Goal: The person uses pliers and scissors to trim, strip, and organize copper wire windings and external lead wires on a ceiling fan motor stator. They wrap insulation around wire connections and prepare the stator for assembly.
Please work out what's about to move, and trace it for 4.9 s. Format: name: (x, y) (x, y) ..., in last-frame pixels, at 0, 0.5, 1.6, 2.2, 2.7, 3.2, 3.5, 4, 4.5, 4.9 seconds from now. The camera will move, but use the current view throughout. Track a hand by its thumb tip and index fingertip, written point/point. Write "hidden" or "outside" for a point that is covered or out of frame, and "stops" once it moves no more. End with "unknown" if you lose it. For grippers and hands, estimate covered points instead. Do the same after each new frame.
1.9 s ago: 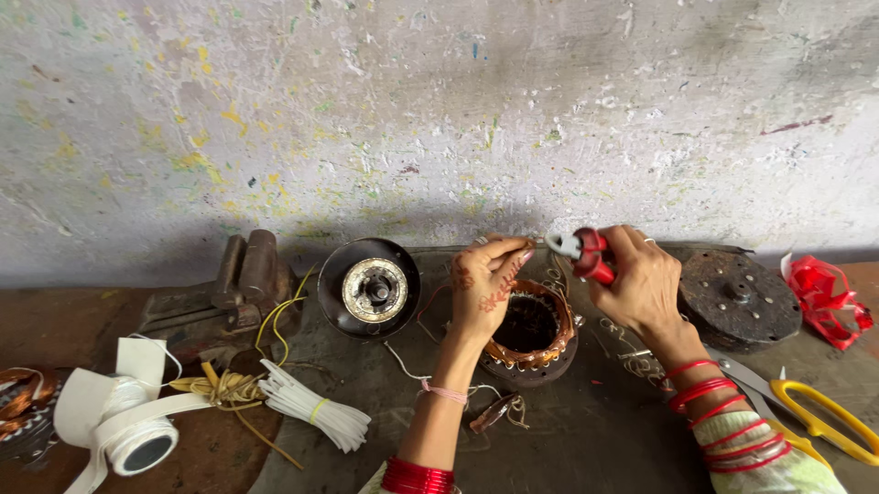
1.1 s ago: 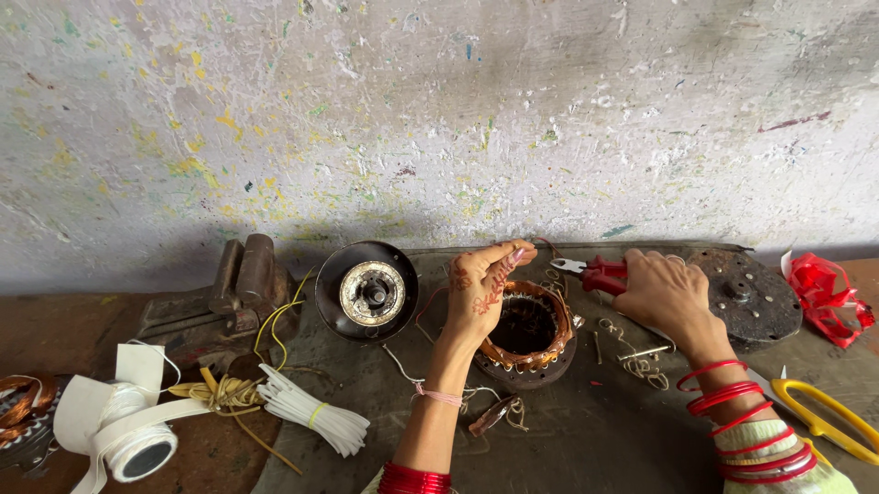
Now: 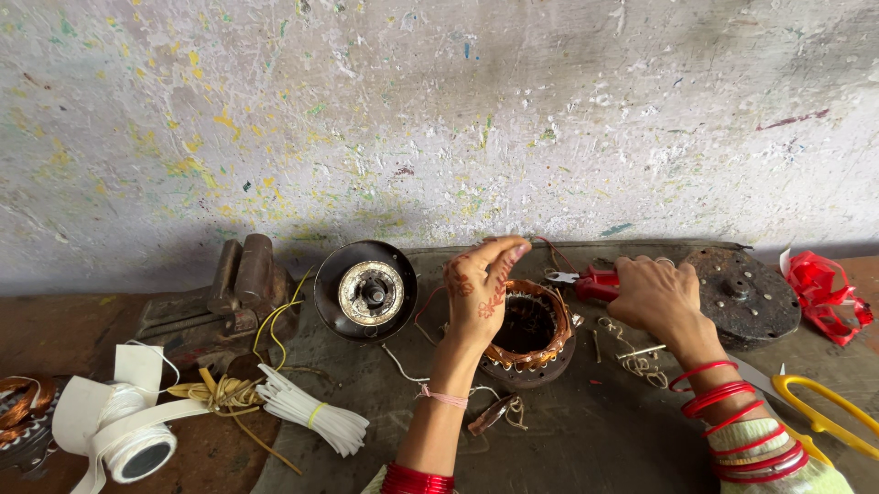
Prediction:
red-handled cutting pliers: (596, 284) (592, 286) (593, 307) stops
left hand: (521, 248)/(526, 241) (529, 263)/(523, 248) (496, 315)/(489, 272) (492, 310)/(489, 274) (484, 293)/(488, 279) stops
right hand: (628, 302)/(627, 287) (585, 317)/(611, 277) (498, 278)/(506, 269) (499, 288)/(502, 277) (504, 282)/(504, 278) (567, 234)/(558, 248) (620, 263)/(623, 253) (609, 254)/(610, 245) (521, 313)/(499, 296) (521, 320)/(491, 293)

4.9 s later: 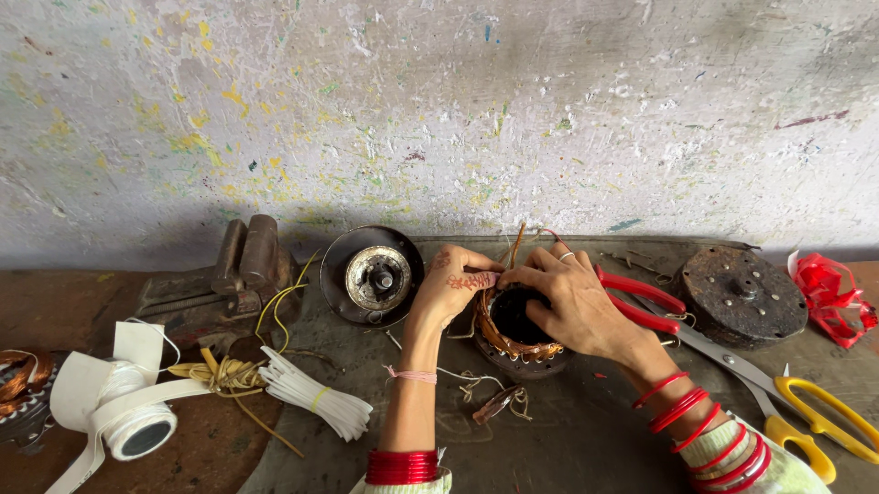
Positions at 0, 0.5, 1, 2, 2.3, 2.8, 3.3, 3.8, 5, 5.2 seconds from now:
right hand: (534, 308)/(505, 280) (534, 304)/(504, 283) (528, 298)/(503, 278) (532, 302)/(505, 282) (534, 303)/(505, 284) (530, 298)/(503, 275) (540, 278)/(527, 262) (511, 286)/(508, 265) (533, 279)/(539, 264) (536, 280)/(536, 256)

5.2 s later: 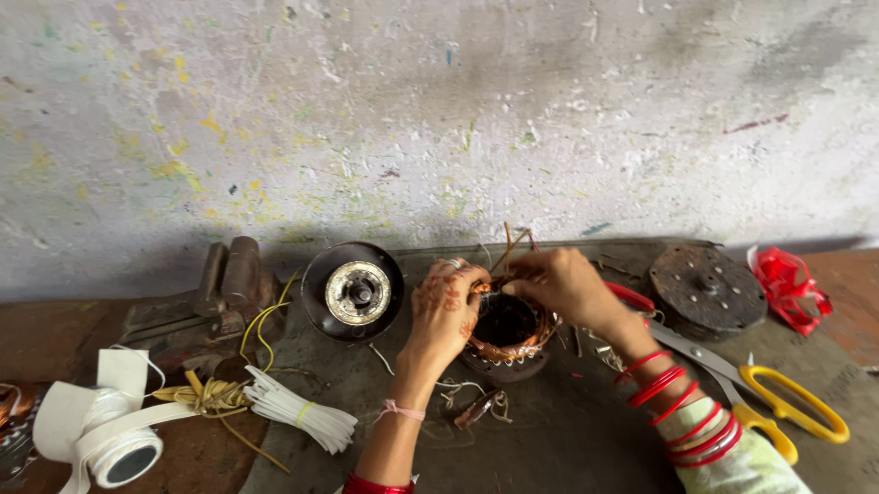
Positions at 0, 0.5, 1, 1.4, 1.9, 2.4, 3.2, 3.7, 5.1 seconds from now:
yellow-handled scissors: (729, 375) (727, 378) (733, 382) (744, 395) (742, 396) (744, 382) (655, 268) (493, 147) (619, 243)
left hand: (478, 294)/(483, 278) (476, 291)/(479, 279) (475, 288)/(477, 279) (476, 290)/(476, 282) (474, 289)/(476, 280) (478, 286)/(479, 282) (530, 308)/(508, 279) (467, 253)/(481, 258) (481, 289)/(474, 278)
right hand: (507, 284)/(506, 261) (675, 351)/(675, 337) (697, 367)/(694, 343) (645, 351)/(630, 340) (671, 357)/(676, 342) (714, 377)/(719, 346) (592, 287)/(536, 266) (517, 226)/(542, 192) (537, 266)/(543, 267)

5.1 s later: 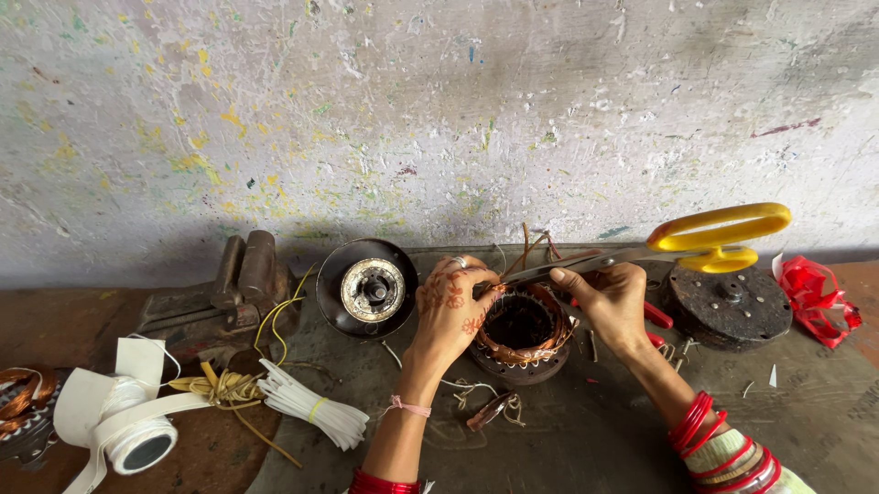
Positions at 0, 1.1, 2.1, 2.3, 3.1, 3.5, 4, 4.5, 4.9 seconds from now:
yellow-handled scissors: (646, 252) (635, 248) (633, 253) (632, 267) (631, 230) (625, 214) (608, 210) stops
right hand: (558, 273)/(563, 274) (550, 273)/(552, 269) (547, 276)/(549, 270) (544, 280)/(546, 271) (547, 265)/(556, 264) (544, 259)/(553, 264) (540, 261)/(546, 264) (538, 252)/(543, 256) (539, 253)/(543, 254)

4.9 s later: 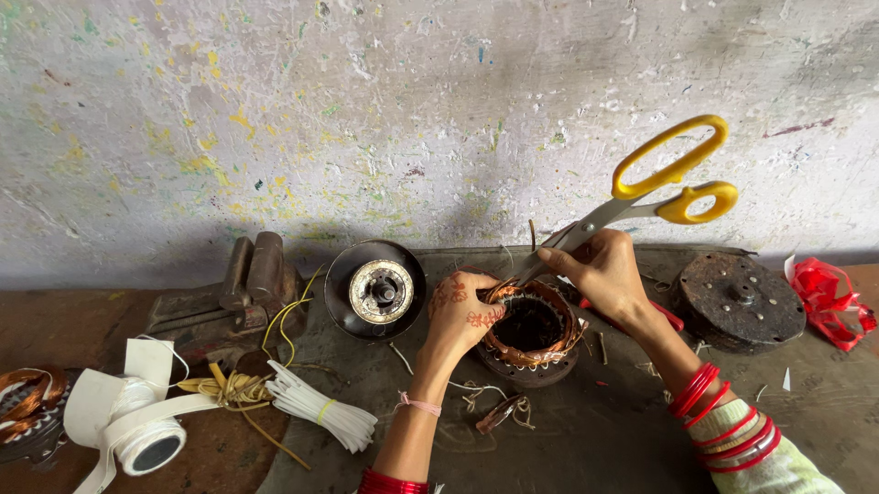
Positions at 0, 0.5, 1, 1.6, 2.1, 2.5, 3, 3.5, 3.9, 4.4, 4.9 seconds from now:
yellow-handled scissors: (618, 206) (588, 216) (572, 217) (587, 185) (583, 180) (578, 174) (575, 171) (590, 204) (642, 190) (654, 214) (659, 293)
right hand: (546, 254)/(550, 255) (529, 264)/(531, 260) (522, 263)/(532, 262) (531, 251)/(537, 250) (530, 249)/(537, 247) (529, 243)/(537, 243) (528, 240)/(537, 242) (533, 260)/(539, 258) (562, 242)/(564, 245) (633, 287)/(649, 296) (650, 297)/(690, 321)

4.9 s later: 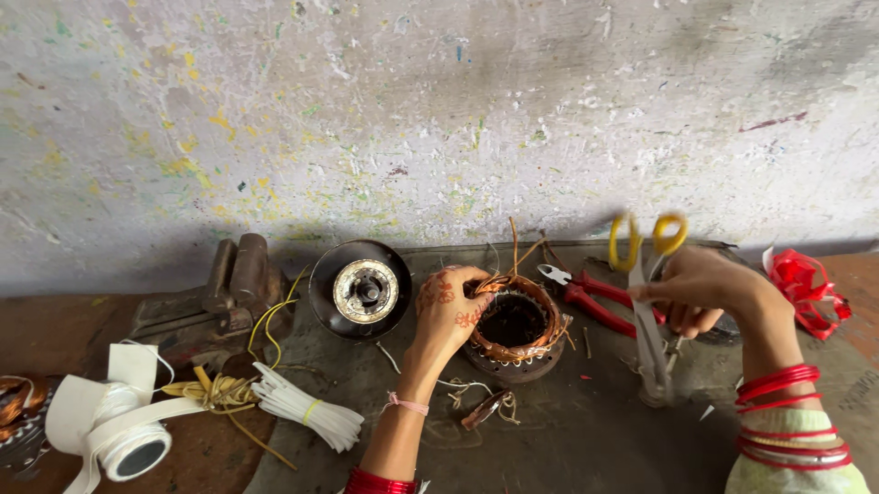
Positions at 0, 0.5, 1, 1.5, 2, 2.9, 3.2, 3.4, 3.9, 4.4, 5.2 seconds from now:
left hand: (492, 294)/(483, 275) (490, 293)/(484, 276) (489, 292)/(483, 276) (493, 291)/(483, 277) (498, 288)/(491, 275) (495, 288)/(489, 276) (497, 289)/(490, 278) (498, 289)/(489, 276) (510, 293)/(506, 273) (524, 282)/(516, 276) (522, 283)/(519, 266)
right hand: (633, 290)/(672, 312) (522, 274)/(523, 261) (518, 277)/(521, 270) (516, 287)/(516, 269) (512, 291)/(511, 279) (512, 290)/(511, 279) (511, 288)/(510, 278) (520, 294)/(515, 266) (522, 276)/(522, 263) (584, 303)/(589, 276) (592, 325)/(591, 293)

